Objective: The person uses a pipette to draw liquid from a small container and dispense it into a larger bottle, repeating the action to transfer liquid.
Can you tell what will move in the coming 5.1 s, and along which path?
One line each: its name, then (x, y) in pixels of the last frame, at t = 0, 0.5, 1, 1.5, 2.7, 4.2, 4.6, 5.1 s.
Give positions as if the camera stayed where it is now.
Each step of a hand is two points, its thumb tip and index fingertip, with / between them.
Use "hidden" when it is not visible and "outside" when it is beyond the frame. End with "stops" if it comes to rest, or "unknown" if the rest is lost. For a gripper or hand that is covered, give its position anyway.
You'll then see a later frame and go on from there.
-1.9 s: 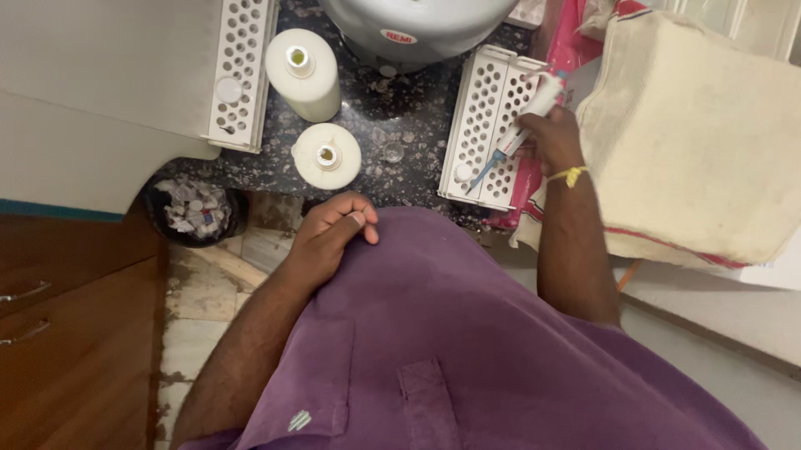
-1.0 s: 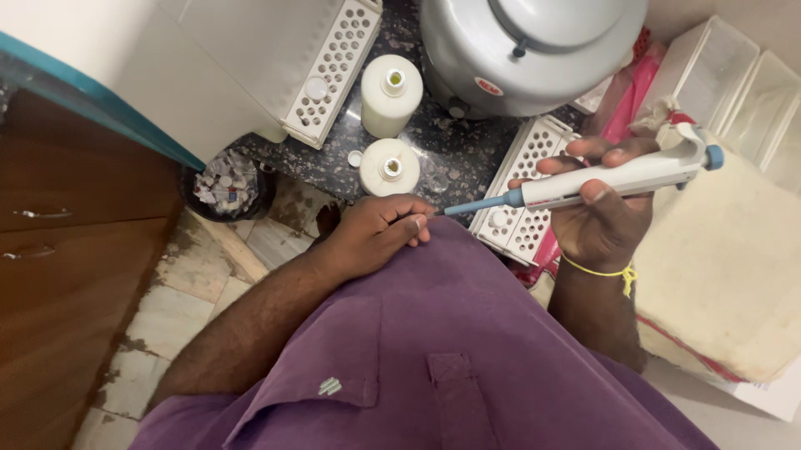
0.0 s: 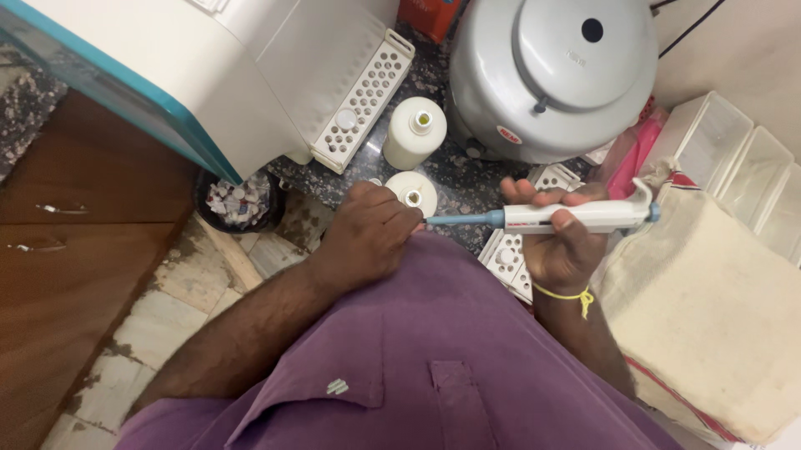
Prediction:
white and blue micropipette: (551, 219) (594, 148) (544, 67) (493, 60) (466, 68) (457, 79) (458, 79) (509, 65)
left hand: (420, 228)/(415, 226) (386, 197)/(382, 164) (291, 58)/outside (306, 64)/outside (276, 59)/outside (269, 56)/outside (268, 59)/outside (273, 62)/outside
right hand: (559, 214)/(570, 205) (800, 127)/(672, 121) (638, 18)/(585, 42) (552, 1)/(519, 24) (500, 21)/(478, 32) (487, 33)/(463, 48) (494, 31)/(468, 48) (603, 9)/(542, 37)

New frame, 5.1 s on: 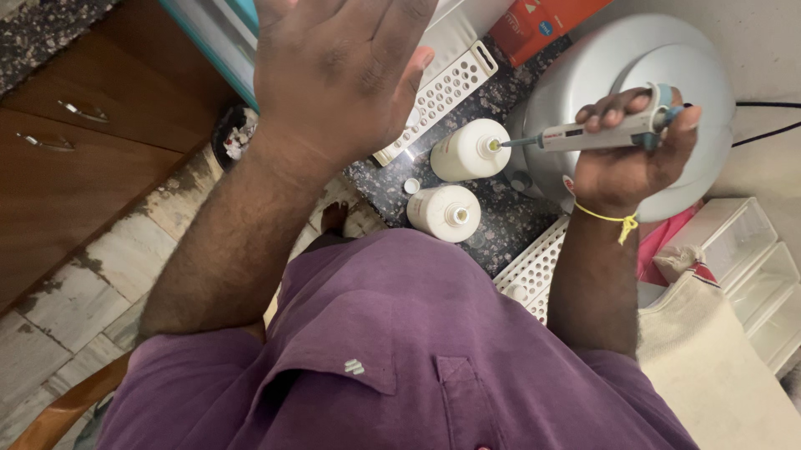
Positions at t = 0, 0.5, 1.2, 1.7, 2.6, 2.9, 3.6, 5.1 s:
white and blue micropipette: (588, 135) (632, 144) (659, 150) (660, 176) (603, 275) (580, 264) (572, 260) (646, 183)
left hand: (402, 60)/outside (401, 60)/outside (402, 58)/outside (408, 66)/(405, 21) (339, 59)/(333, 31) (327, 53)/(328, 44) (319, 48)/(308, 53) (386, 82)/(398, 37)
right hand: (695, 121)/(629, 122) (765, 152)/(694, 142) (790, 177)/(737, 155) (787, 210)/(741, 190) (693, 302)/(655, 278) (652, 282)/(620, 263) (627, 274)/(605, 258) (786, 223)/(745, 184)

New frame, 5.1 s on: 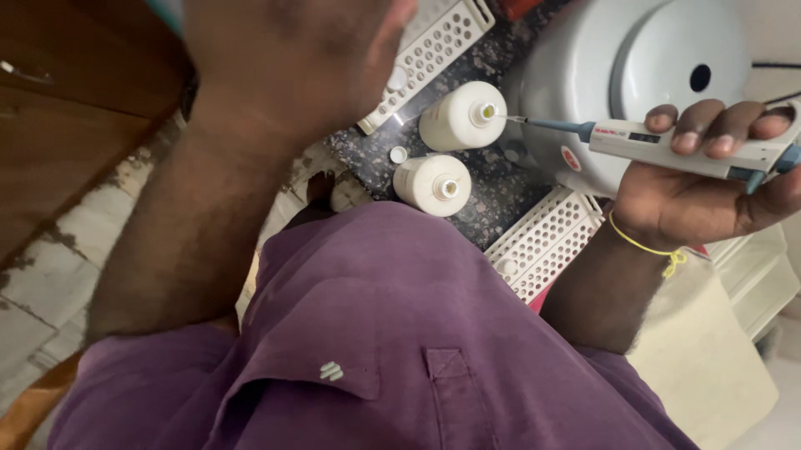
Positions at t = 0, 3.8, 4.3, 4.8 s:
white and blue micropipette: (651, 144) (565, 219) (566, 221) (606, 242)
right hand: (800, 185)/(761, 142) (632, 232)/(606, 215) (637, 234)/(613, 216) (705, 277)/(660, 249)

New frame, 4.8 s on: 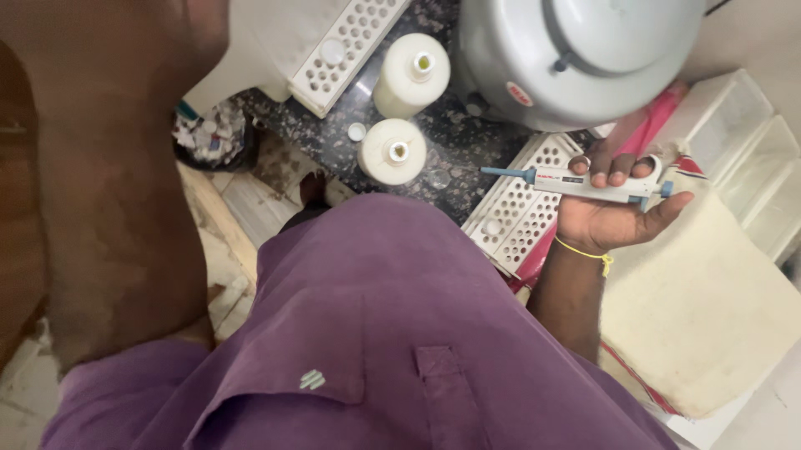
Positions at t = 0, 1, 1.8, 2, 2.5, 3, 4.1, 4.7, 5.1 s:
white and blue micropipette: (576, 184) (462, 216) (435, 235) (421, 236) (409, 227) (397, 209) (406, 194) (407, 191) (402, 189)
left hand: (207, 19)/outside (457, 238)/(466, 203) (431, 255)/(433, 228) (415, 240)/(434, 228) (405, 249)/(405, 221) (393, 229)/(386, 206) (408, 214)/(403, 190) (409, 210)/(400, 192) (406, 210)/(396, 192)
right hand: (690, 199)/(633, 178) (550, 228)/(523, 212) (502, 261)/(511, 253) (471, 281)/(467, 252) (486, 245)/(485, 256) (448, 243)/(458, 238) (478, 218)/(488, 211) (490, 212)/(490, 205) (463, 224)/(471, 218)

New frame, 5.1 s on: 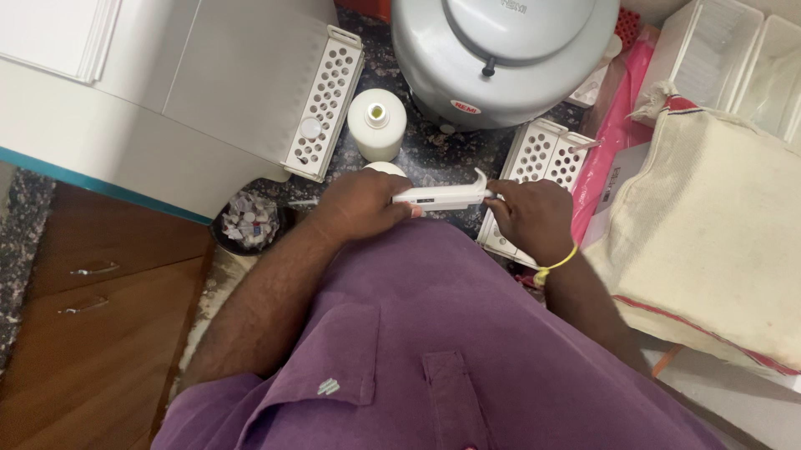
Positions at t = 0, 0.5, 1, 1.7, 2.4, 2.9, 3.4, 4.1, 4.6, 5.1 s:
white and blue micropipette: (413, 196) (409, 194) (406, 192) (400, 193) stops
left hand: (418, 212)/(408, 200) (409, 208)/(401, 195) (410, 205)/(418, 184) (399, 207)/(412, 180) (402, 206)/(410, 180) (398, 207)/(407, 178) (398, 207)/(407, 181) (403, 208)/(412, 182) (399, 207)/(406, 185) (396, 208)/(405, 185)
right hand: (482, 208)/(488, 200) (480, 202)/(486, 191) (490, 170)/(497, 182) (471, 193)/(475, 183) (477, 176)/(486, 188) (468, 188)/(474, 176) (473, 185)/(483, 179) (476, 194)/(481, 184) (470, 194)/(473, 181) (464, 197)/(469, 183)

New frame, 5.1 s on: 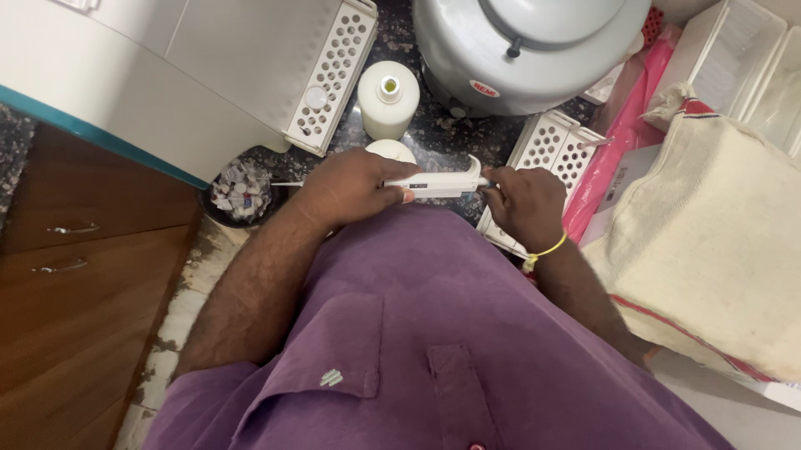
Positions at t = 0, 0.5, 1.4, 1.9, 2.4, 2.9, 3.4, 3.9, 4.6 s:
white and blue micropipette: (407, 185) (409, 184) (409, 181) (406, 185) (405, 185) (438, 192) (512, 124) (513, 62) (462, 41)
left hand: (408, 198)/(418, 175) (409, 197)/(418, 172) (407, 197)/(417, 170) (405, 199)/(415, 175) (404, 200)/(414, 173) (421, 207)/(438, 179) (360, 158)/(329, 86) (165, 67)/(79, 14) (168, 73)/(70, 14)
right hand: (474, 193)/(481, 179) (479, 192)/(486, 177) (485, 183)/(502, 164) (474, 192)/(482, 175) (474, 197)/(482, 179) (519, 191)/(492, 166) (685, 140)/(560, 128) (662, 21)/(584, 43) outside/(508, 2)

